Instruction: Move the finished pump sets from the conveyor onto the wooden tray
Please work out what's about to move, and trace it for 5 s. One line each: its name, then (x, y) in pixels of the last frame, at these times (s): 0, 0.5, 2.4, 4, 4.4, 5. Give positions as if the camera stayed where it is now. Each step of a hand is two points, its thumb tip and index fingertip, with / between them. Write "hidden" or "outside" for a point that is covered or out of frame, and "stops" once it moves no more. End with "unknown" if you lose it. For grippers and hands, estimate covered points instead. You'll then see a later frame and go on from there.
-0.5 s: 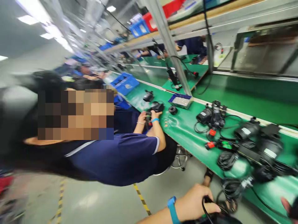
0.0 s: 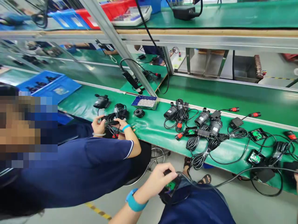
black pump set with cable and adapter: (223, 184) (228, 183) (194, 150) hidden hidden hidden
left hand: (177, 174)/(174, 178) (171, 162)/(168, 166) unknown

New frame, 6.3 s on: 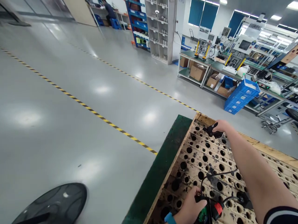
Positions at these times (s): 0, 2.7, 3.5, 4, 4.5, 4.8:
black pump set with cable and adapter: (219, 180) outside (234, 218) (205, 202) stops
left hand: (206, 203)/(202, 197) (189, 161)/(190, 158) outside (184, 223)/(194, 211) outside/(198, 214) outside/(192, 209)
right hand: (214, 132)/(216, 126) outside outside outside outside outside

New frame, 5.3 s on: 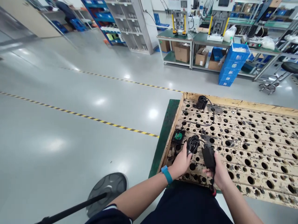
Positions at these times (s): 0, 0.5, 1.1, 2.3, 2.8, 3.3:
black pump set with cable and adapter: (195, 142) (192, 142) (191, 145) stops
left hand: (190, 154)/(187, 143) (187, 158)/(189, 147) (179, 144)/(185, 131) (187, 151)/(194, 139) (177, 146)/(186, 133) (179, 140)/(186, 126)
right hand: (213, 152)/(206, 157) (201, 154)/(193, 164) (194, 171)/(197, 174) unknown

